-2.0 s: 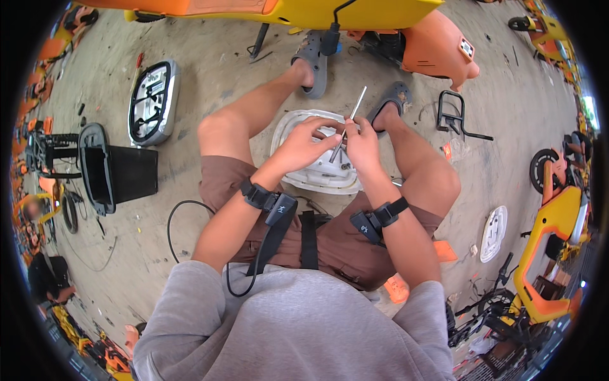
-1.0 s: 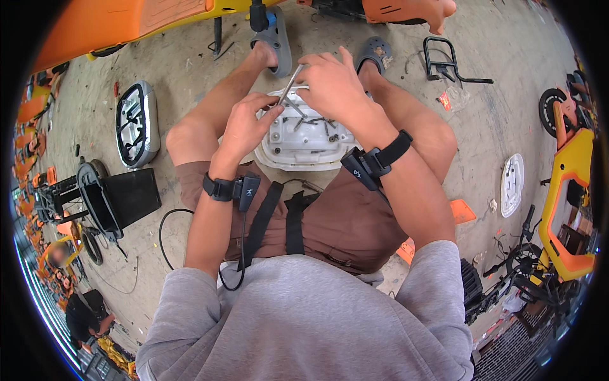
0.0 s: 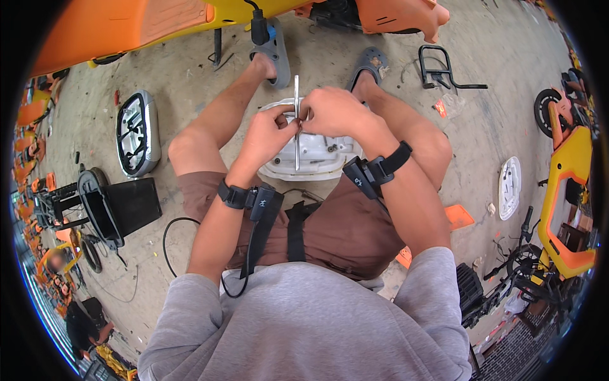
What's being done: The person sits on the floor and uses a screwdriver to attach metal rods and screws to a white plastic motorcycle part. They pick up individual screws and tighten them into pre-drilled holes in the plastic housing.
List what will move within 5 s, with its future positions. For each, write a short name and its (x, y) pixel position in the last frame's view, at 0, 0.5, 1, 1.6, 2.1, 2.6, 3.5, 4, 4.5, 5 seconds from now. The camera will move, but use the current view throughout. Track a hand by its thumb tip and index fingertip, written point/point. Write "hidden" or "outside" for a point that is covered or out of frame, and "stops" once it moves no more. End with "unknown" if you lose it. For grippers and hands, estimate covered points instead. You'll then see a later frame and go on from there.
silver T-handle socket wrench: (297, 122) (293, 111) (294, 110) (290, 115) (294, 113) (293, 105) (294, 113) (295, 122) (292, 110) (296, 120)
left hand: (295, 121)/(294, 111) (292, 115)/(293, 105) (290, 122)/(293, 99) (289, 114)/(283, 98) (282, 113)/(285, 100) (289, 118)/(290, 106) (290, 130)/(293, 110) (280, 114)/(267, 96) (298, 128)/(291, 107) (288, 117)/(279, 110)
right hand: (306, 125)/(308, 118) (319, 112)/(323, 111) (310, 107)/(309, 103) (304, 129)/(311, 125) (311, 119)/(321, 117) (301, 109)/(306, 105) (305, 111)/(306, 107) (313, 120)/(315, 116) (302, 102)/(298, 91) (312, 119)/(315, 115)

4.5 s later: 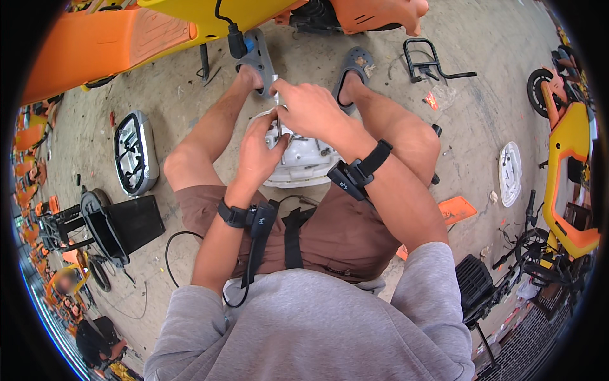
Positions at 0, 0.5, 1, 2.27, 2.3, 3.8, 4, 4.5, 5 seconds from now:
left hand: (286, 136)/(278, 116) (275, 126)/(266, 120) (289, 133)/(282, 121) (278, 127)/(278, 118) (277, 126)/(277, 117) (280, 129)/(278, 110) (276, 127)/(271, 105) (278, 130)/(274, 119) (286, 131)/(283, 114)
right hand: (287, 110)/(282, 99) (299, 126)/(302, 121) (291, 120)/(286, 112) (297, 118)/(299, 113) (298, 119)/(301, 114) (299, 128)/(300, 122) (291, 119)/(288, 112) (308, 125)/(308, 121) (290, 113)/(291, 107)

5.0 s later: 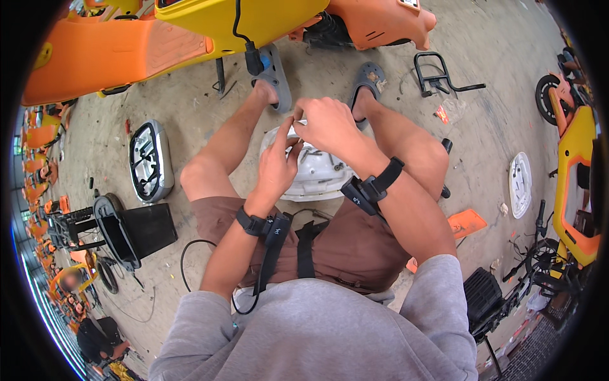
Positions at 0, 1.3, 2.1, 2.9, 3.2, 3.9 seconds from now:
silver T-handle socket wrench: (296, 136) (300, 140) (298, 137) (302, 139) (306, 143) (301, 145)
left hand: (300, 146)/(297, 130) (290, 143)/(290, 138) (302, 147)/(297, 126) (290, 144)/(276, 142) (306, 156)/(297, 136) (297, 148)/(289, 138)
right hand: (304, 129)/(305, 123) (319, 140)/(319, 136) (312, 137)/(308, 137) (316, 144)/(318, 136) (309, 144)/(315, 140) (319, 143)/(319, 135)

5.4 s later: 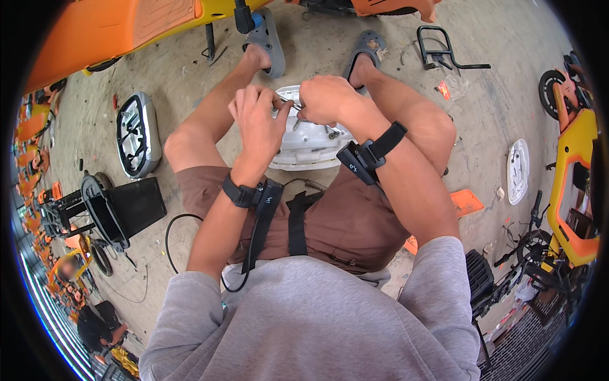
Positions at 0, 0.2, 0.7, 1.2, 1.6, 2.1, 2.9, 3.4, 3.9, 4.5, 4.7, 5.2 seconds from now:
silver T-handle socket wrench: (295, 106) (294, 106) (290, 106) (297, 107) (287, 112) (294, 113) (295, 111) (290, 102) (295, 106) (295, 101) (297, 105) (279, 113)
left hand: (289, 102)/(281, 98) (297, 112)/(289, 115) (294, 109)/(294, 102) (294, 112)/(284, 107) (291, 108)/(289, 96) (298, 119)/(298, 94) (295, 112)/(284, 120) (289, 108)/(289, 101) (293, 114)/(292, 101) (292, 107)/(291, 95) (289, 108)/(284, 94) (285, 110)/(281, 93)
right hand: (313, 115)/(316, 110) (308, 116)/(311, 113) (304, 96)/(304, 89) (310, 112)/(315, 103) (301, 102)/(300, 98) (311, 96)/(303, 90) (312, 108)/(319, 101) (299, 90)/(301, 84) (317, 110)/(315, 106) (315, 100)/(313, 94) (318, 105)/(317, 99) (302, 113)/(301, 112)

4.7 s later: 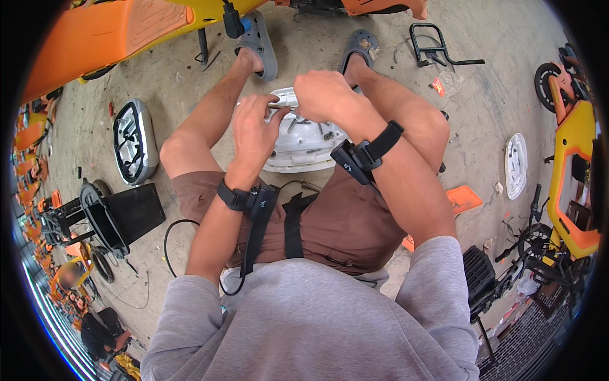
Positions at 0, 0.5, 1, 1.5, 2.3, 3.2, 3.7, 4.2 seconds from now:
silver T-handle socket wrench: (289, 108) (272, 115) (289, 111) (280, 121) (278, 114) (285, 107) (282, 111) (281, 117)
left hand: (281, 111)/(276, 97) (278, 112)/(274, 96) (280, 117)/(276, 106) (281, 116)/(277, 97) (283, 113)/(278, 98) (288, 112)/(283, 101) (287, 111)/(276, 94) (292, 125)/(286, 118)
right hand: (310, 106)/(309, 100) (295, 115)/(294, 114) (311, 110)/(310, 105) (298, 118)/(297, 111) (301, 123)/(302, 118) (305, 111)/(306, 107) (301, 109)/(304, 106) (280, 116)/(272, 113)

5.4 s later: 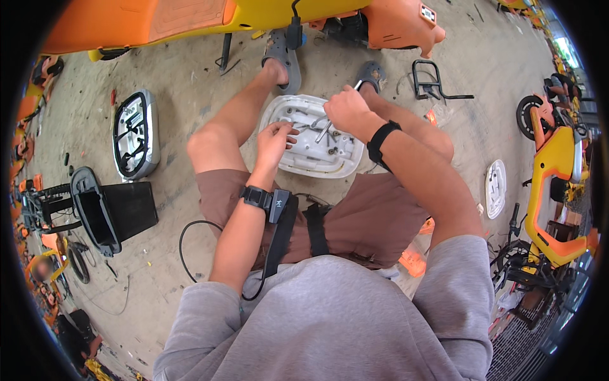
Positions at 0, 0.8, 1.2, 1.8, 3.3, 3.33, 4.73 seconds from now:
silver T-handle socket wrench: (339, 112) (316, 120) (320, 113) (315, 112) (310, 106) (310, 107) (320, 99)
small metal screw: hidden hidden (295, 129) (301, 125) (285, 119) (286, 119) (292, 106)
right hand: (337, 114)/(337, 116) (321, 122)/(322, 121) (314, 118)/(319, 114) (319, 118)/(322, 119) (290, 108)/(313, 114) (290, 108)/(313, 114) (305, 86)/(310, 102)

